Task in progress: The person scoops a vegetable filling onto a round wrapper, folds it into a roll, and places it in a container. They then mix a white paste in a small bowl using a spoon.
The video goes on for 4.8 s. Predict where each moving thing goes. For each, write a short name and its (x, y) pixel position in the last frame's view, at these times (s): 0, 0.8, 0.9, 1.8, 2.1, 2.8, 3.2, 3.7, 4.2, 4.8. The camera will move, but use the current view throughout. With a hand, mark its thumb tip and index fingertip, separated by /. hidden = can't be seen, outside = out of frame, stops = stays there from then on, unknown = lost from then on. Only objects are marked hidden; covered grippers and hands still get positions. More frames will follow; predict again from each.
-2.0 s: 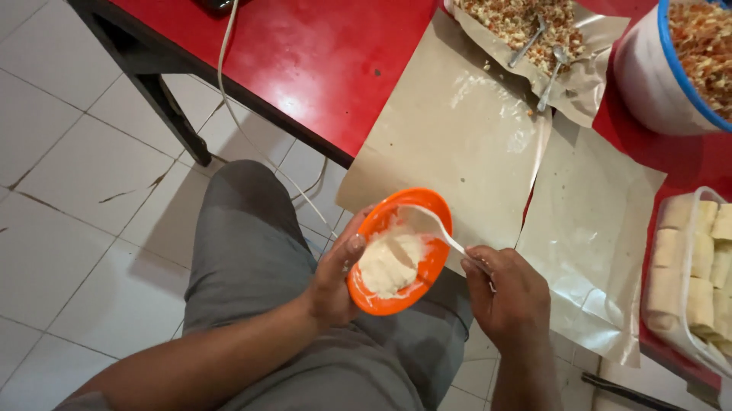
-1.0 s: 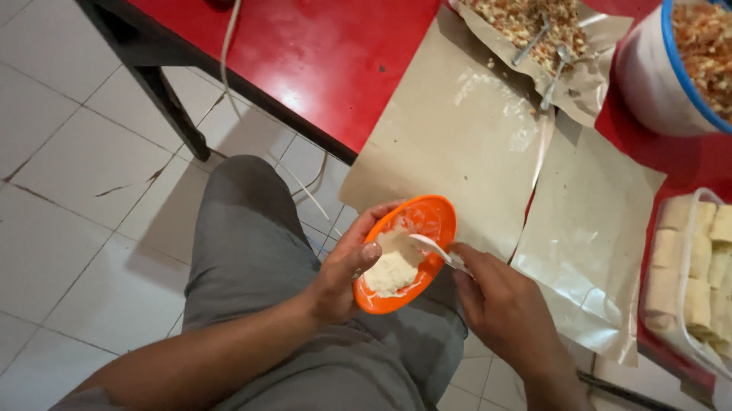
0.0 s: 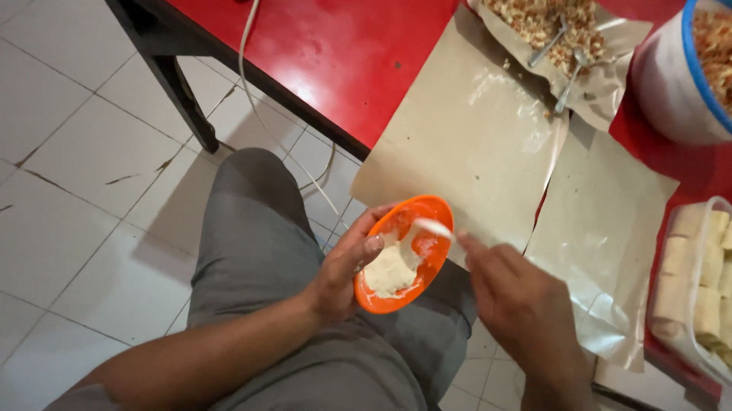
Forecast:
small orange bowl: (405, 255) (417, 254) (414, 252) (400, 242) (404, 246) (406, 242) (415, 248) (413, 233) (404, 236) (397, 230)
white plastic spoon: (444, 232) (418, 275) (426, 268) (445, 250) (431, 257) (441, 247) (431, 255) (436, 262) (441, 228) (407, 267)
left hand: (379, 242)/(401, 216) (394, 250)/(410, 211) (381, 242)/(407, 211) (350, 221)/(392, 218) (353, 226)/(405, 220) (359, 225)/(401, 214) (376, 224)/(418, 220) (375, 212)/(416, 198) (371, 223)/(397, 201) (381, 249)/(383, 188)
right hand: (477, 268)/(457, 243) (429, 284)/(422, 283) (441, 276)/(434, 276) (471, 275)/(469, 268) (469, 285)/(455, 273) (467, 278)/(462, 266) (454, 277)/(443, 259) (476, 283)/(450, 264) (467, 255)/(459, 236) (425, 279)/(416, 274)

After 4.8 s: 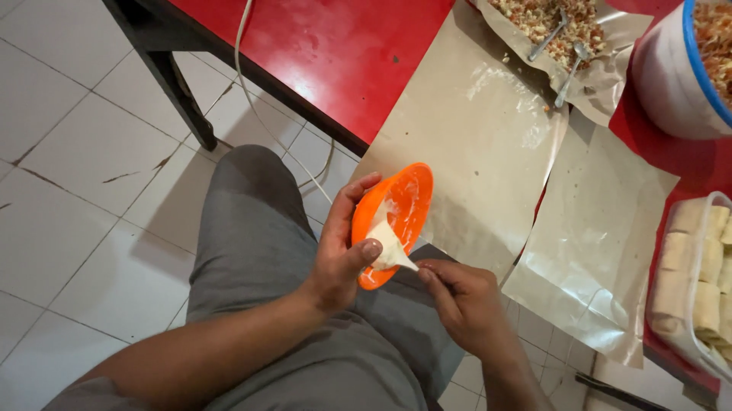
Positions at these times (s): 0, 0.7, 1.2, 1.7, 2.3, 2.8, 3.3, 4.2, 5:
small orange bowl: (395, 224) (396, 217) (395, 224) (407, 225) (403, 227) (391, 229) (391, 228) (401, 234) (429, 245)
white plastic spoon: (406, 261) (469, 234) (441, 223) (476, 220) (444, 218) (398, 261) (469, 233) (495, 244) (460, 226)
left hand: (378, 243)/(381, 181) (334, 189)/(390, 175) (340, 191)/(394, 189) (350, 200)/(405, 195) (351, 201)/(406, 196) (364, 221)/(382, 188) (338, 207)/(387, 201) (349, 213)/(396, 207) (385, 224)/(423, 205)
right hand: (424, 273)/(415, 268) (499, 256)/(494, 251) (456, 246)/(463, 234) (502, 238)/(504, 238) (468, 247)/(462, 226) (417, 275)/(406, 262) (492, 253)/(480, 239) (497, 273)/(492, 259) (490, 255)/(482, 238)

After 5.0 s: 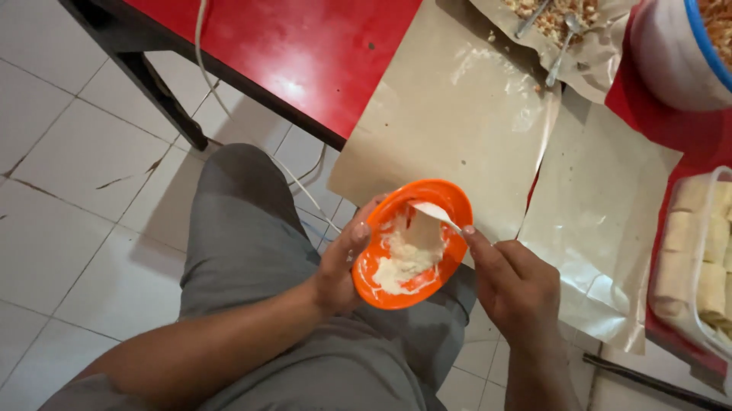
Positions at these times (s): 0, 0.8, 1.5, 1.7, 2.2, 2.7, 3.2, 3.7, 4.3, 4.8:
small orange bowl: (412, 244) (376, 227) (393, 243) (402, 246) (397, 241) (393, 238) (395, 240) (393, 238) (391, 236) (372, 227)
white plastic spoon: (447, 220) (395, 267) (487, 264) (544, 288) (434, 256) (507, 246) (427, 242) (497, 237) (517, 243) (483, 232)
left hand: (363, 226)/(405, 202) (339, 218)/(365, 186) (342, 228)/(387, 201) (353, 228)/(395, 201) (343, 217)/(398, 210) (339, 218)/(394, 205) (343, 219)/(390, 211) (340, 221)/(392, 206) (339, 216)/(386, 203) (327, 214)/(368, 189)
right hand: (480, 249)/(470, 232) (427, 286)/(409, 268) (511, 271)/(512, 258) (570, 304)/(563, 286) (460, 273)/(460, 262) (546, 287)/(549, 280) (465, 276)/(459, 261) (507, 277)/(504, 261) (504, 277)/(506, 262) (489, 270)/(484, 272)

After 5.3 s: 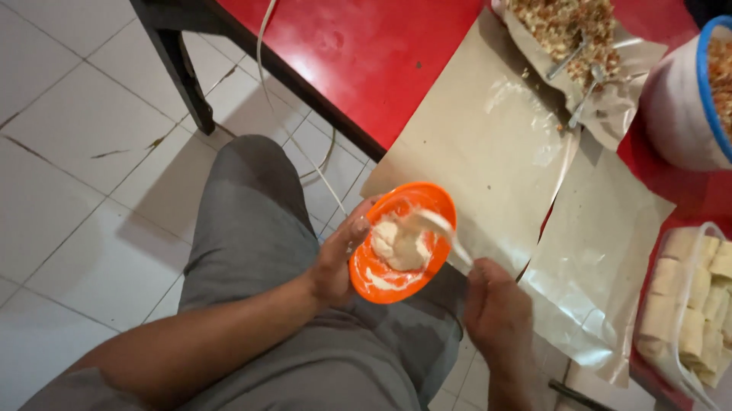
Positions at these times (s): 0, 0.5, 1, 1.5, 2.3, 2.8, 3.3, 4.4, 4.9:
small orange bowl: (403, 242) (397, 237) (412, 249) (420, 254) (433, 267) (431, 262) (412, 257) (424, 260) (429, 250)
white plastic spoon: (452, 240) (431, 254) (425, 251) (454, 234) (440, 281) (526, 279) (451, 265) (484, 248) (458, 261)
left hand: (365, 224)/(400, 207) (359, 216)/(391, 200) (400, 239)/(411, 204) (402, 240)/(418, 208) (415, 249)/(433, 225) (387, 227)/(430, 236) (368, 215)/(425, 223) (398, 220)/(433, 231) (403, 208)/(442, 216)
right hand: (468, 274)/(469, 272) (457, 291)/(449, 267) (447, 271)/(443, 259) (484, 240)/(483, 248) (454, 286)/(453, 277) (555, 288)/(554, 281) (489, 277)/(490, 271) (506, 255)/(521, 263) (477, 272)/(485, 268)

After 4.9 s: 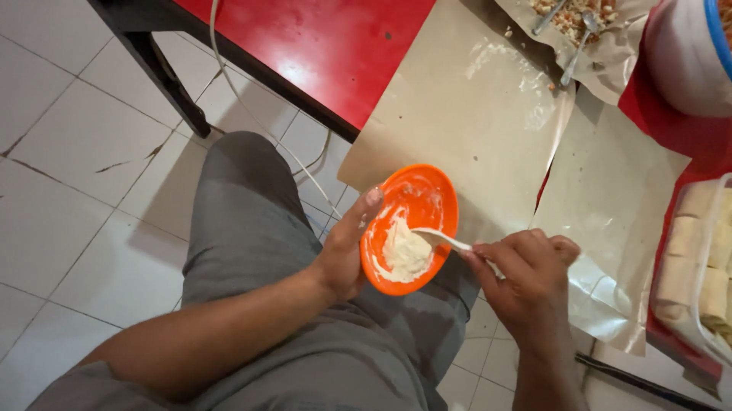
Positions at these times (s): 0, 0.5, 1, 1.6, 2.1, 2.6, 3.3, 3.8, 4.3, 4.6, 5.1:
small orange bowl: (409, 229) (391, 228) (382, 224) (391, 226) (397, 222) (402, 226) (398, 237) (404, 228) (393, 235) (386, 235) (402, 243)
white plastic spoon: (446, 240) (407, 236) (553, 195) (464, 203) (432, 231) (417, 258) (432, 231) (432, 251) (412, 246) (481, 233) (431, 251)
left hand: (377, 188)/(423, 194) (360, 209)/(381, 178) (326, 191)/(385, 186) (336, 196)/(384, 195) (365, 207)/(384, 177) (379, 225)/(385, 173) (363, 207)/(400, 198) (374, 203)/(400, 190) (370, 216)/(393, 189) (346, 208)/(391, 197) (361, 213)/(414, 214)
right hand: (467, 249)/(474, 245) (413, 239)/(426, 237) (562, 199)/(592, 203) (492, 215)/(508, 225) (445, 241)/(457, 240) (425, 262)/(430, 255) (467, 235)/(462, 221) (462, 270)/(450, 257) (430, 261)/(433, 254) (502, 243)/(506, 241) (466, 272)/(458, 260)

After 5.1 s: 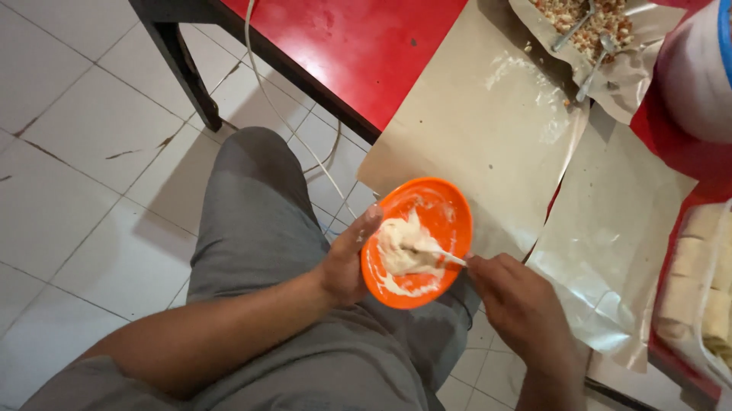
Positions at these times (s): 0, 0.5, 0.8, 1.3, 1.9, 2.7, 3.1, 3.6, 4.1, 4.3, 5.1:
small orange bowl: (416, 243) (432, 245) (428, 246) (423, 247) (406, 245) (417, 235) (422, 232) (407, 232) (405, 227) (414, 230) (428, 256)
white plastic spoon: (440, 253) (477, 231) (444, 251) (491, 241) (445, 228) (435, 239) (558, 245) (591, 283) (470, 251) (446, 252) (454, 227)
left hand: (378, 211)/(428, 215) (390, 217)/(441, 212) (391, 214)/(443, 218) (387, 210)/(436, 220) (378, 208)/(421, 214) (393, 219)/(418, 179) (374, 190)/(421, 195) (363, 193)/(410, 200) (363, 196)/(407, 197) (372, 199)/(413, 195) (395, 221)/(439, 210)
right hand: (475, 276)/(468, 264) (505, 254)/(504, 243) (462, 267)/(458, 255) (526, 252)/(533, 249) (498, 240)/(475, 234) (458, 246)/(445, 247) (581, 258)/(585, 257) (604, 276)/(628, 283) (505, 261)/(506, 262) (494, 262)/(494, 263) (491, 241)/(492, 239)

